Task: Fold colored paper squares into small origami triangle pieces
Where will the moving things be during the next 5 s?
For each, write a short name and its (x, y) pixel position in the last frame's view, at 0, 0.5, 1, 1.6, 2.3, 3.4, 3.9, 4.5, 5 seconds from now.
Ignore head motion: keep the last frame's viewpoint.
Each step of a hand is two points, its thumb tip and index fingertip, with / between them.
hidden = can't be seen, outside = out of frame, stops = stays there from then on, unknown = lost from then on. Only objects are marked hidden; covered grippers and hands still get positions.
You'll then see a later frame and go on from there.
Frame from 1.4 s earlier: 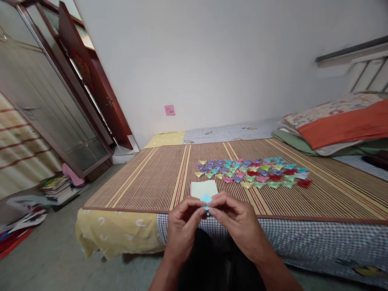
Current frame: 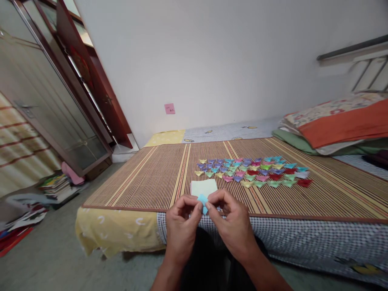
light blue origami paper piece: (204, 203) (203, 203) (202, 204) (208, 213) (206, 203) (205, 198) (203, 199) (202, 202) (203, 203)
left hand: (204, 202)/(202, 207) (207, 203)/(204, 206) (204, 203)/(202, 213) (214, 213)/(207, 214) (207, 203)/(203, 196) (205, 200)/(205, 203) (202, 200)/(195, 201) (203, 203)/(197, 203) (205, 202)/(200, 202)
right hand: (208, 201)/(210, 207) (207, 201)/(209, 203) (205, 204)/(208, 217) (210, 212)/(218, 220) (216, 202)/(216, 210) (209, 202)/(208, 206) (208, 202)/(211, 208) (205, 204)/(207, 208) (204, 202)/(206, 210)

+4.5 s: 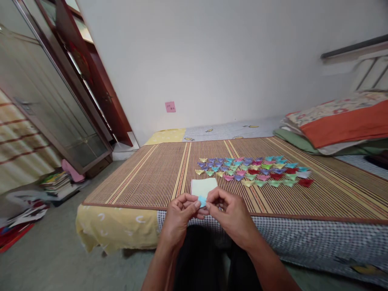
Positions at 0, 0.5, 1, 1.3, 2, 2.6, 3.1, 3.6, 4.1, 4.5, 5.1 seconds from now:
light blue origami paper piece: (203, 201) (204, 202) (203, 199) (203, 199) (204, 201) (205, 204) (201, 203) (201, 206) (203, 202) (205, 197) (205, 167)
left hand: (204, 202)/(198, 202) (206, 201)/(201, 201) (206, 199)/(203, 208) (204, 198)/(202, 211) (204, 204)/(206, 215) (205, 206)/(206, 220) (204, 203)/(205, 216) (203, 208)/(201, 219) (205, 204)/(202, 215) (207, 198)/(206, 211) (203, 162)/(204, 165)
right hand: (207, 203)/(208, 207) (205, 201)/(207, 209) (205, 199)/(207, 211) (206, 199)/(208, 211) (207, 200)/(210, 210) (207, 202)/(211, 213) (203, 201)/(208, 215) (203, 208)/(210, 225) (204, 202)/(210, 219) (208, 199)/(215, 213) (207, 169)/(209, 177)

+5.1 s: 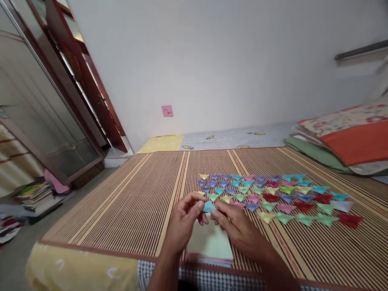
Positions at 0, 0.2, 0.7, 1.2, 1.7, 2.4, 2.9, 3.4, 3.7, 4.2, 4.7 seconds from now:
light blue origami paper piece: (209, 207) (211, 193) (207, 195) (206, 196) (204, 195) (204, 192) (204, 192) (204, 192) (205, 194) (206, 199) (205, 195)
left hand: (206, 201)/(207, 202) (211, 190)/(209, 191) (208, 191)/(203, 194) (208, 192)/(204, 195) (205, 192)/(203, 196) (204, 193)/(203, 196) (205, 192)/(204, 197) (204, 189)/(201, 195) (207, 190)/(202, 196) (207, 196)/(206, 198) (203, 194)/(207, 197)
right hand: (212, 210)/(216, 225) (214, 195)/(217, 208) (212, 190)/(210, 194) (209, 190)/(207, 196) (208, 191)/(206, 194) (208, 192)/(204, 191) (209, 191)/(205, 190) (212, 189)/(208, 191) (210, 192)/(208, 194) (210, 196)/(212, 202) (208, 195)/(209, 201)

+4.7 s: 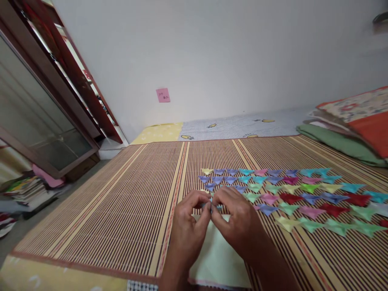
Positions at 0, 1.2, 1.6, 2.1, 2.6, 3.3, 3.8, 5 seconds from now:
left hand: (209, 203)/(215, 208) (203, 201)/(204, 202) (205, 205)/(208, 205) (207, 208)/(212, 211) (207, 208)/(211, 214) (207, 209)/(210, 214) (205, 206)/(208, 212) (206, 202)/(213, 205)

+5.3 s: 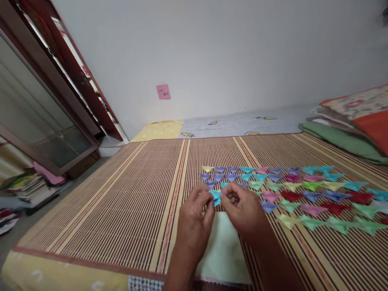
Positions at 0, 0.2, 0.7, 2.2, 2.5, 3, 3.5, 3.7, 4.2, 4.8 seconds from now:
light blue origami paper piece: (216, 197) (217, 197) (213, 198) (205, 207) (205, 206) (207, 203) (209, 204) (210, 204) (206, 209) (203, 219)
left hand: (210, 201)/(218, 203) (211, 201)/(219, 205) (208, 200)/(215, 202) (205, 198)/(206, 201) (202, 194)/(201, 198) (202, 193)/(205, 189) (211, 199)/(208, 192) (213, 199)/(208, 193) (207, 197)/(207, 193) (212, 210)/(208, 202)
right hand: (222, 195)/(223, 201) (222, 194)/(224, 200) (220, 196)/(214, 195) (210, 202)/(208, 210) (211, 201)/(211, 209) (213, 199)/(212, 206) (214, 202)/(212, 207) (214, 203)/(211, 206) (212, 202)/(209, 210) (207, 209)/(207, 217)

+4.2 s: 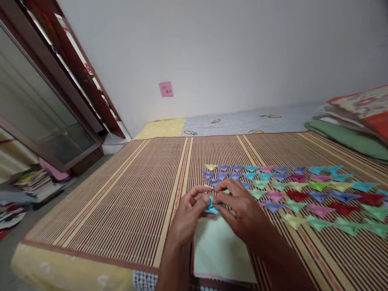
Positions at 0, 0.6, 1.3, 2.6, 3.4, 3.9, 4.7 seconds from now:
light blue origami paper piece: (211, 207) (208, 217) (211, 212) (210, 203) (212, 198) (214, 200) (242, 194)
left hand: (212, 194)/(212, 191) (217, 208)/(213, 200) (214, 194)/(212, 199) (211, 211)/(217, 206) (206, 199)/(212, 203) (207, 201)/(214, 204) (210, 199)/(211, 200)
right hand: (217, 200)/(214, 208) (212, 207)/(212, 215) (214, 203)/(213, 212) (217, 199)/(217, 206) (221, 198)/(219, 196) (220, 197)/(221, 202) (252, 190)/(253, 195)

